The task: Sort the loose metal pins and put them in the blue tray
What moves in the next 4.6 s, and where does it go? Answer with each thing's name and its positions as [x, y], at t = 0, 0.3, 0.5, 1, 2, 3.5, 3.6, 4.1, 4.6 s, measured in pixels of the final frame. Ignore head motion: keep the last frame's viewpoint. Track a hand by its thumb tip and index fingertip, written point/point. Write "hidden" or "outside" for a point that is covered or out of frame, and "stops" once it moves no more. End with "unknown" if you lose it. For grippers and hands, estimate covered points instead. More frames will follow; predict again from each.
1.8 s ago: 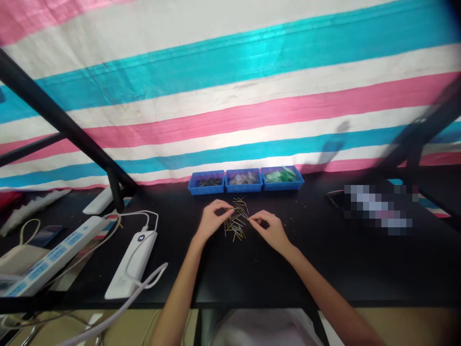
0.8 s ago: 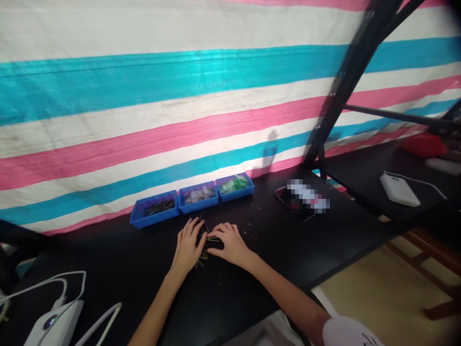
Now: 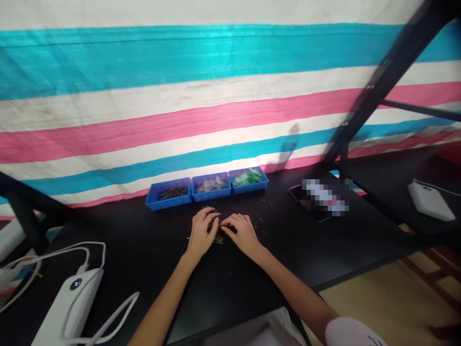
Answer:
small bunch of metal pins: hidden [220, 220] [221, 217] [225, 219] [223, 223] [213, 219] [210, 218] [206, 218] [216, 220]
left hand: [217, 220]/[221, 215] [219, 224]/[222, 222] [221, 223]/[225, 223] [224, 225]/[227, 226] [227, 232]/[229, 229] [212, 222]/[216, 216] [211, 221]/[215, 216] [206, 220]/[211, 216] [215, 221]/[215, 218]
right hand: [223, 227]/[222, 227] [224, 224]/[222, 221] [227, 221]/[220, 216] [228, 222]/[222, 214] [225, 224]/[223, 225] [227, 229]/[228, 227] [227, 229]/[228, 230] [225, 230]/[226, 229] [218, 221]/[219, 219]

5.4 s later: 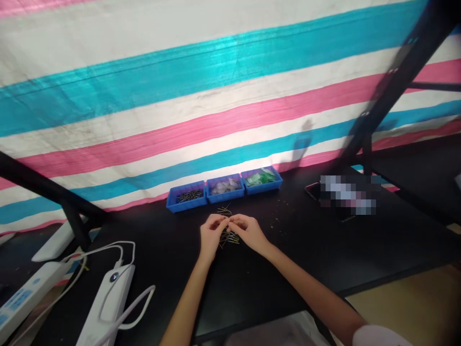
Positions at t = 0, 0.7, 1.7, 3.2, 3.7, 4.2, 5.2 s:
small bunch of metal pins: [228, 221] [228, 224] [225, 218] [191, 196] hidden hidden hidden
left hand: [228, 220]/[227, 220] [230, 222]/[229, 221] [225, 220]/[225, 219] [195, 195]/[184, 184] [226, 220]/[228, 211] [215, 216]/[223, 211] [226, 219]/[228, 216]
right hand: [230, 224]/[227, 223] [226, 231]/[225, 234] [231, 223]/[231, 220] [232, 231]/[228, 223] [230, 241]/[227, 228] [232, 233]/[229, 230] [236, 217]/[233, 213]

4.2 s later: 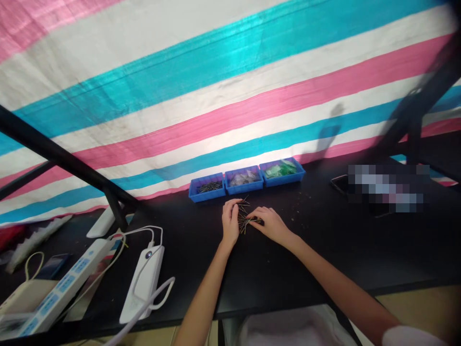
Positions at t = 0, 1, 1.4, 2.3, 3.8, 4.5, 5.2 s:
small bunch of metal pins: hidden [249, 204] [252, 210] [249, 210] [213, 185] hidden hidden
left hand: [236, 205]/[243, 202] [246, 209]/[248, 206] [253, 214]/[253, 209] [249, 210]/[249, 208] [213, 188]/[213, 185] [232, 211]/[231, 214] [243, 212]/[247, 209]
right hand: [251, 222]/[249, 220] [256, 207]/[253, 204] [256, 207]/[253, 208] [253, 210]/[252, 212] [255, 213]/[252, 212] [252, 227]/[250, 215] [254, 218]/[251, 216]

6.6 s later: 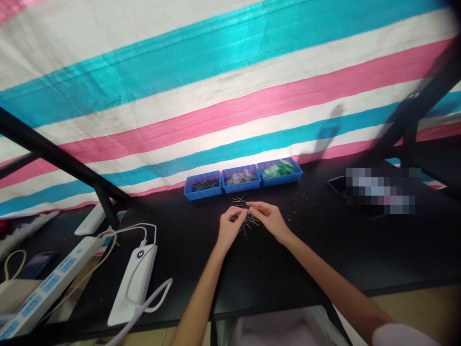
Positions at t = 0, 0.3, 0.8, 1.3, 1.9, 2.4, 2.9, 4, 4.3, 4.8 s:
small bunch of metal pins: [247, 209] [249, 213] [248, 211] [246, 214] [245, 213] [236, 206] [211, 181] hidden hidden hidden
left hand: [247, 212]/[249, 214] [255, 219]/[256, 221] [249, 214]/[248, 215] [246, 212]/[245, 212] [248, 213]/[247, 213] [237, 208]/[236, 205] [215, 180]/[205, 173] [248, 214]/[251, 213] [248, 215]/[249, 213] [244, 212]/[245, 212]
right hand: [251, 210]/[247, 204] [250, 211]/[246, 208] [251, 209]/[249, 208] [245, 220]/[245, 219] [244, 221]/[246, 223] [252, 209]/[249, 210] [252, 216]/[250, 212] [251, 211]/[248, 209] [251, 210]/[248, 209] [248, 216]/[247, 217]

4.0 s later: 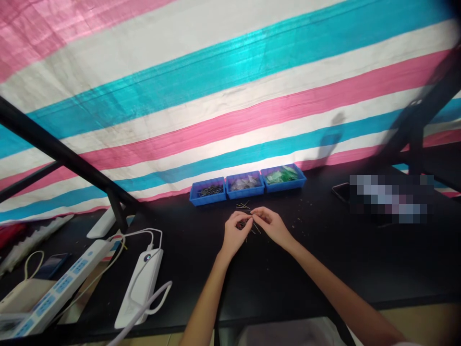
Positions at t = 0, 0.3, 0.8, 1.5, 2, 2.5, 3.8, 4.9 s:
small bunch of metal pins: [251, 214] [252, 215] [247, 217] [249, 217] [250, 217] [249, 214] [213, 192] hidden
left hand: [252, 219]/[254, 219] [252, 221]/[253, 219] [248, 218]/[249, 218] [249, 217]/[251, 217] [249, 217]/[253, 218] [248, 216]/[249, 215] [215, 194]/[212, 191] [253, 216]/[254, 211]
right hand: [254, 217]/[251, 214] [255, 216]/[252, 214] [252, 221]/[250, 223] [249, 225]/[245, 225] [248, 227]/[242, 224] [253, 216]/[251, 221] [254, 226]/[253, 223] [259, 212]/[254, 211]

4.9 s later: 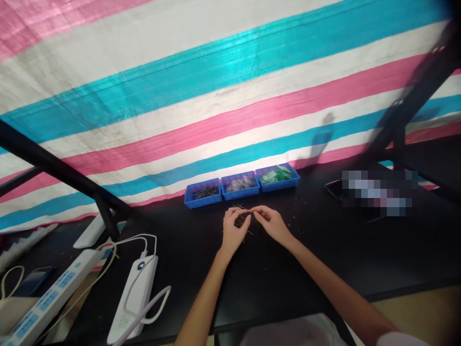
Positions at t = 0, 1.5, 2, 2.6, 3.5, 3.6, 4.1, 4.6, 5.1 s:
small bunch of metal pins: [250, 211] [246, 215] [247, 217] [203, 189] hidden hidden hidden hidden hidden
left hand: [249, 217]/[250, 212] [246, 215]/[246, 215] [246, 219]/[247, 218] [205, 192]/[205, 184] [226, 213]/[227, 207] [231, 214]/[232, 208] [226, 213]/[227, 207] stops
right hand: [255, 213]/[250, 212] [249, 220]/[247, 222] [252, 216]/[250, 218] [251, 222]/[249, 222] [246, 233]/[244, 235] [244, 236]/[243, 238] [240, 241]/[237, 242] [239, 248]/[232, 247] [242, 241]/[240, 237]

